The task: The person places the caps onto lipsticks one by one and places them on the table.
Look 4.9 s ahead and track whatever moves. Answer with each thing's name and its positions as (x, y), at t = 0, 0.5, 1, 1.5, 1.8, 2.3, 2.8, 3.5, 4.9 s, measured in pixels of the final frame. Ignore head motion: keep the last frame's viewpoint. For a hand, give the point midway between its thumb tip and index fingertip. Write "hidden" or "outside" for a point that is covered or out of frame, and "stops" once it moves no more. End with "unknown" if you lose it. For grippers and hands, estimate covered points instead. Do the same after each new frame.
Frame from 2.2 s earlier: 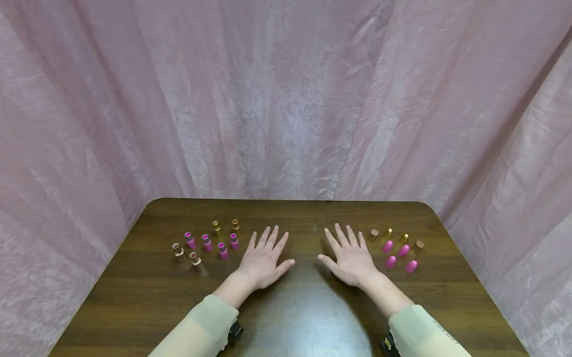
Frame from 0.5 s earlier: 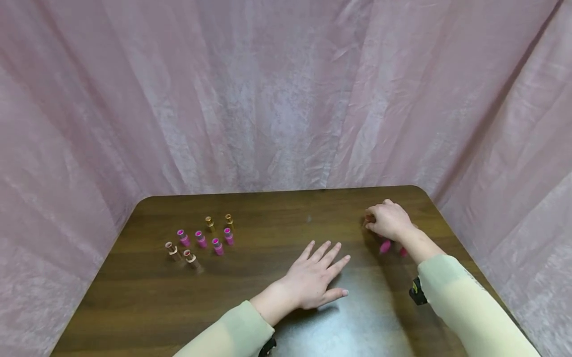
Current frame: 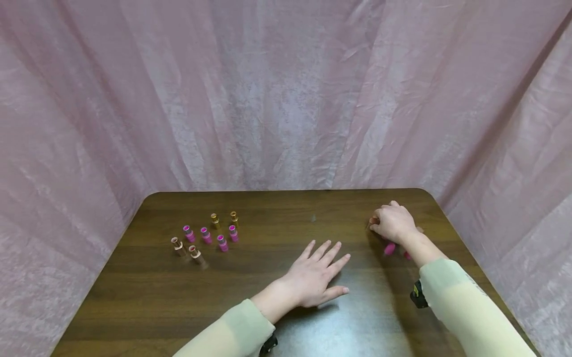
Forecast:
rose gold lipstick cap: (374, 222) (370, 224) (362, 224) (355, 227) (350, 228) stops
rose gold lipstick base: (196, 254) (196, 254) (196, 254) (196, 254) (196, 254) (196, 254) (195, 253) (195, 254) (219, 240)
left hand: (345, 270) (302, 261) (273, 259) (219, 253) (187, 255) (181, 259) (195, 255) (196, 255) (215, 243)
right hand: (370, 226) (366, 228) (359, 225) (352, 227) (348, 226) (346, 230) stops

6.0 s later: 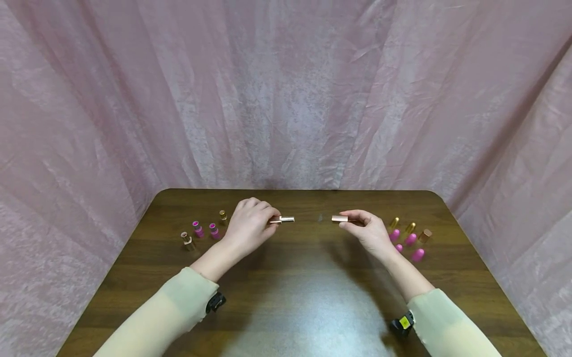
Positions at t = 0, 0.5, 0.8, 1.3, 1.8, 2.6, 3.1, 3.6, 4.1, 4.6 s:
rose gold lipstick cap: (340, 219) (334, 214) (329, 215) (326, 215) (322, 217) (317, 218) (315, 218) (315, 219) stops
rose gold lipstick base: (282, 220) (293, 217) (297, 217) (300, 216) (300, 218) (302, 219) (302, 219) (303, 220) (302, 222) (303, 225)
left hand: (274, 220) (285, 217) (289, 217) (292, 217) (293, 218) (298, 219) (299, 219) (299, 220) (302, 223) (303, 224)
right hand: (338, 218) (331, 214) (327, 215) (324, 214) (319, 216) (315, 217) (313, 217) (313, 218) (313, 220) (313, 223)

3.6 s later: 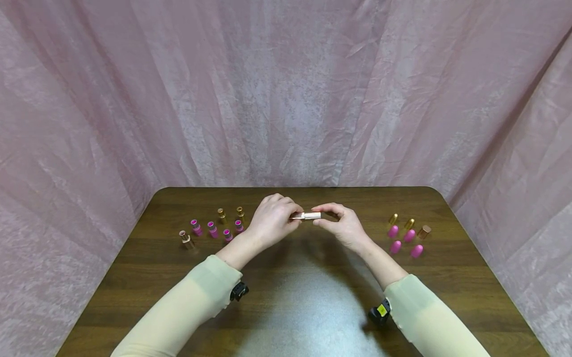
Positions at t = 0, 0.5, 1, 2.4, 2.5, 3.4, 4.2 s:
rose gold lipstick cap: (313, 216) (313, 218) (312, 220) (314, 222) (314, 223) (325, 207) (326, 201)
rose gold lipstick base: (300, 217) (300, 219) (300, 222) (305, 227) (305, 228) (322, 214) (324, 208)
left hand: (297, 218) (300, 221) (301, 221) (304, 228) (305, 228) (321, 214) (322, 206)
right hand: (311, 215) (310, 217) (311, 220) (328, 216) (331, 218) unknown

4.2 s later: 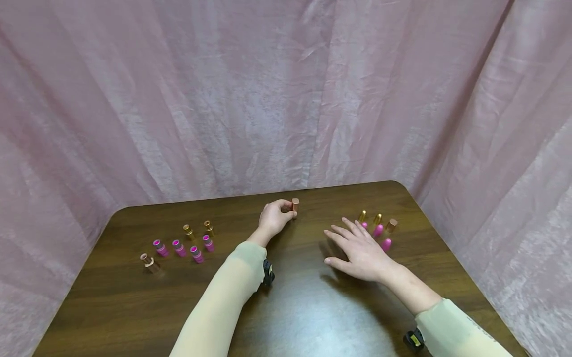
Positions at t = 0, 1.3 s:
left hand: (293, 210) (281, 203)

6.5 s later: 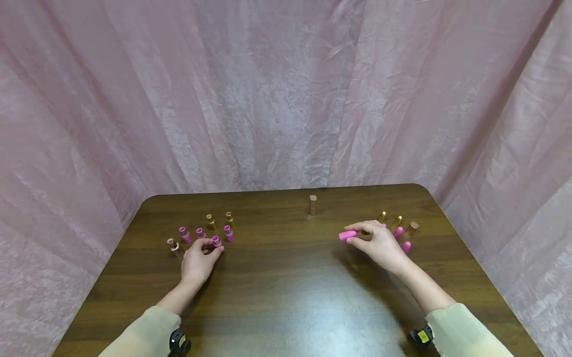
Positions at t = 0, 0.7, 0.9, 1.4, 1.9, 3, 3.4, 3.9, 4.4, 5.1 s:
pink lipstick cap: (348, 235) (348, 229) (346, 228) (338, 229) (329, 225) (312, 227) (310, 228) (308, 229) stops
pink lipstick base: (217, 244) (231, 239) (242, 237) (263, 234) (272, 230) (283, 229) (285, 231) (287, 230) stops
left hand: (216, 244) (230, 242) (240, 239) (259, 234) (267, 229) (280, 229) (281, 230) (283, 230) (285, 230) (290, 229)
right hand: (343, 233) (344, 228) (342, 229) (334, 228) (324, 224) (309, 226) (307, 227) (304, 227) stops

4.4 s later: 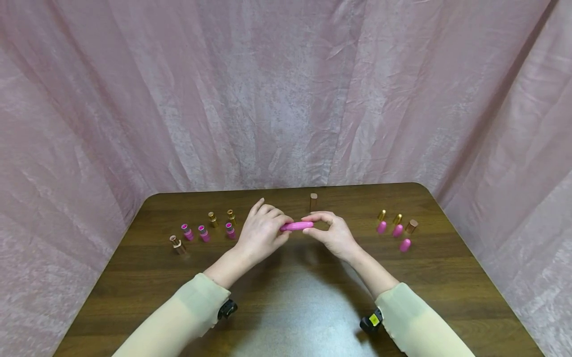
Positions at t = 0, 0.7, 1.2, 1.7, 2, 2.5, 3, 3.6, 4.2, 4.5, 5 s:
pink lipstick cap: (304, 225) (305, 226) (303, 227) (303, 228) (302, 227) (301, 228) (299, 227) (295, 221) (296, 212) (296, 207) (295, 201)
pink lipstick base: (289, 227) (290, 227) (290, 228) (290, 230) (289, 229) (290, 232) (289, 232) (289, 227) (294, 219) (295, 214) (295, 207)
left hand: (287, 227) (291, 226) (289, 227) (289, 229) (289, 230) (289, 231) (288, 232) (289, 226) (293, 218) (294, 212) (293, 205)
right hand: (301, 224) (301, 225) (300, 226) (299, 227) (299, 227) (297, 227) (300, 225) (314, 221) (320, 228) (318, 226) unknown

